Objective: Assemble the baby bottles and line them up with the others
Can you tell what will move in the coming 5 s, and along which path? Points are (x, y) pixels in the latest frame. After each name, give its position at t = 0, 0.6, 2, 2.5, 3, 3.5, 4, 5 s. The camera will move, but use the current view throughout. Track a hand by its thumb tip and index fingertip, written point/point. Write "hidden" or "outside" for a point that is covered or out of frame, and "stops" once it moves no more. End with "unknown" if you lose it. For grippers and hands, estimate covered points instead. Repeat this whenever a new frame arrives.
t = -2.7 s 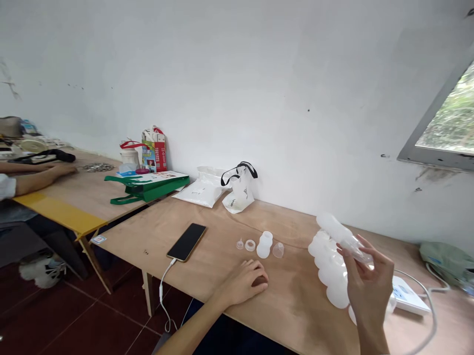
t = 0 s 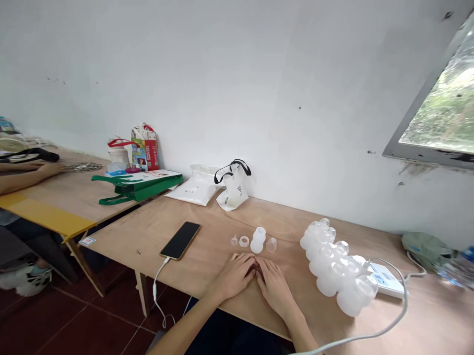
white screw collar ring: (244, 242) (244, 242) (244, 242) (244, 242) (244, 242) (244, 242) (243, 255) (253, 259)
left hand: (254, 271)/(258, 269) (254, 272)/(257, 270) (253, 269)/(258, 268) (246, 263)/(252, 264) (246, 263)/(246, 240) (243, 254)/(247, 236) (245, 258)/(246, 256) (254, 256)/(254, 265)
right hand: (261, 273)/(252, 260) (260, 273)/(252, 260) (260, 272)/(251, 260) (266, 267)/(260, 260) (267, 267)/(267, 249) (262, 270)/(259, 259) (259, 270)/(255, 259) (259, 270)/(254, 269)

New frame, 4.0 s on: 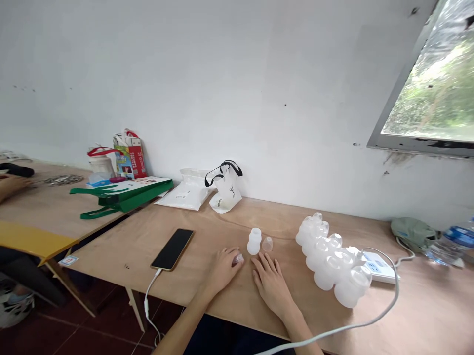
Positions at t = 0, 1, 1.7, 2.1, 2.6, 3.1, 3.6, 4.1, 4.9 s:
white screw collar ring: (239, 258) (248, 263) (247, 259) (250, 260) (251, 265) (252, 268) (254, 272) (256, 274) (255, 268)
left hand: (242, 262)/(242, 259) (249, 259)/(250, 268) (251, 263)/(249, 266) (253, 263)/(253, 265) (252, 273)/(254, 264) (253, 277)/(259, 268) (253, 281)/(257, 274) (252, 283)/(255, 278) (251, 274)/(257, 270)
right hand: (256, 272)/(251, 261) (256, 272)/(251, 272) (262, 267)/(261, 270) (258, 266)/(258, 270) (257, 266)/(259, 269) (256, 270)/(259, 274) (258, 273)/(261, 282) (258, 274)/(262, 283) unknown

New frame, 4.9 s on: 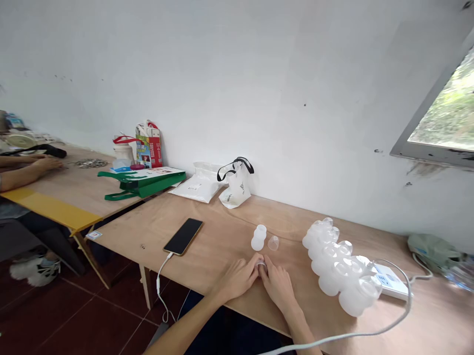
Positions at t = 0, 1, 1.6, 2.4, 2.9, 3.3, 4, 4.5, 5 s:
frosted baby bottle body: (258, 238) (258, 238) (258, 238) (258, 238) (258, 238) (258, 238) (255, 238) (258, 242) (263, 249)
clear silicone nipple: (261, 262) (258, 265) (259, 263) (258, 260) (263, 256) (257, 263) (280, 248) (283, 250) hidden
white screw collar ring: (260, 262) (258, 266) (259, 264) (258, 261) (265, 260) (259, 266) (281, 249) (283, 251) (275, 244)
left hand: (256, 268)/(261, 265) (257, 262)/(261, 268) (257, 264)/(262, 268) (257, 263)/(262, 258) (266, 269)/(263, 249) (262, 285)/(266, 246) (261, 274)/(266, 250) (251, 259)/(265, 254) (260, 268)/(273, 263)

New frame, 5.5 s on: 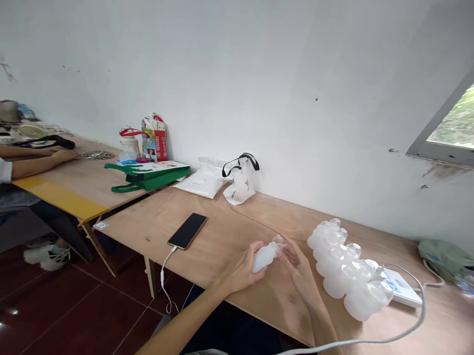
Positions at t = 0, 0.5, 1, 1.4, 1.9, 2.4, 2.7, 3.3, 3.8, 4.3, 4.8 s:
frosted baby bottle body: (264, 257) (258, 257) (259, 260) (251, 254) (253, 256) (248, 253) (248, 252) (259, 261) (259, 267) stops
white screw collar ring: (274, 249) (275, 255) (276, 260) (267, 257) (268, 260) (264, 259) (264, 256) (269, 258) (263, 259) stops
left hand: (264, 271)/(264, 244) (265, 257)/(267, 248) (259, 243)/(262, 255) (248, 236)/(250, 249) (250, 239)/(252, 251) (243, 233)/(245, 234) (242, 231)/(241, 228) (269, 283)/(264, 262) (270, 282)/(274, 269) (268, 282)/(273, 270) (268, 283)/(272, 272)
right hand: (278, 252)/(280, 233) (281, 259)/(277, 248) (281, 252)/(282, 272) (276, 254)/(272, 253) (274, 256)/(270, 261) (269, 258)/(266, 261) (270, 261)/(266, 263) (272, 259)/(270, 264) (263, 258)/(256, 255) stops

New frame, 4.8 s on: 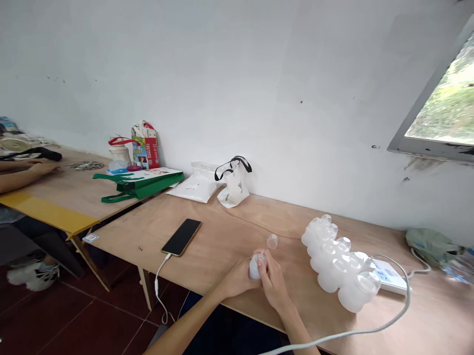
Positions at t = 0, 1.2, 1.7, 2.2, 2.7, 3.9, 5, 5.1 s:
frosted baby bottle body: (255, 269) (260, 269) (260, 269) (262, 267) (260, 269) (262, 281) stops
clear silicone nipple: (260, 257) (268, 256) (268, 256) (277, 254) hidden hidden hidden hidden
white screw collar ring: (259, 260) (265, 261) (265, 262) (272, 259) (269, 264) (266, 274) stops
clear dome bottle cap: (272, 241) (272, 241) (273, 253) (293, 252) (272, 260) (266, 269) stops
left hand: (264, 283)/(267, 273) (268, 288)/(271, 267) (269, 285)/(271, 265) (270, 283)/(265, 264) (272, 283)/(265, 271) (275, 300)/(271, 276) (270, 302)/(270, 279) (271, 301)/(271, 280)
right hand: (259, 259)/(252, 258) (273, 257)/(266, 233) (276, 260)/(273, 255) (299, 247)/(295, 243) (265, 258)/(267, 259) (268, 255)/(261, 268) (266, 259)/(262, 269) (266, 259)/(261, 267)

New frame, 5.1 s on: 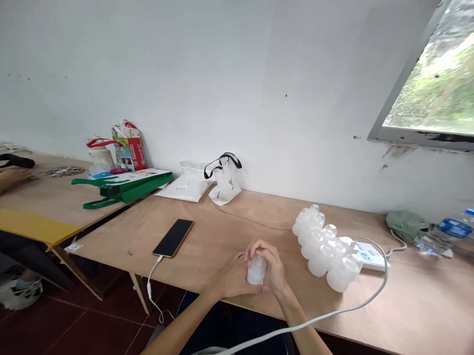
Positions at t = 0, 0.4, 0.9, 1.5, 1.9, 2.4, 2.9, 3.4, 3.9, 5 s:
frosted baby bottle body: (255, 275) (255, 274) (255, 278) (257, 278) (255, 279) (254, 279) (254, 277) (254, 277) (253, 276) (254, 241)
white screw collar ring: (258, 265) (258, 263) (259, 269) (261, 269) (258, 272) (260, 265) (260, 265) (260, 265) (259, 263) (255, 232)
clear dome bottle cap: (259, 260) (260, 259) (259, 263) (260, 264) (259, 262) (260, 260) (260, 260) (260, 259) (260, 258) (256, 225)
left hand: (265, 291)/(264, 271) (265, 295)/(265, 267) (267, 297)/(268, 264) (267, 297)/(268, 268) (263, 297)/(268, 270) (261, 294)/(264, 275) (261, 294)/(265, 273) (261, 293)/(265, 272) (262, 290)/(264, 268) (256, 244)/(256, 231)
right hand: (256, 252)/(252, 260) (258, 251)/(253, 260) (261, 248)/(251, 262) (260, 248)/(254, 248) (258, 256)/(253, 266) (246, 261)/(251, 265) (244, 264)/(249, 264) (245, 261)/(250, 265) (246, 262)/(250, 259) (248, 256)/(262, 234)

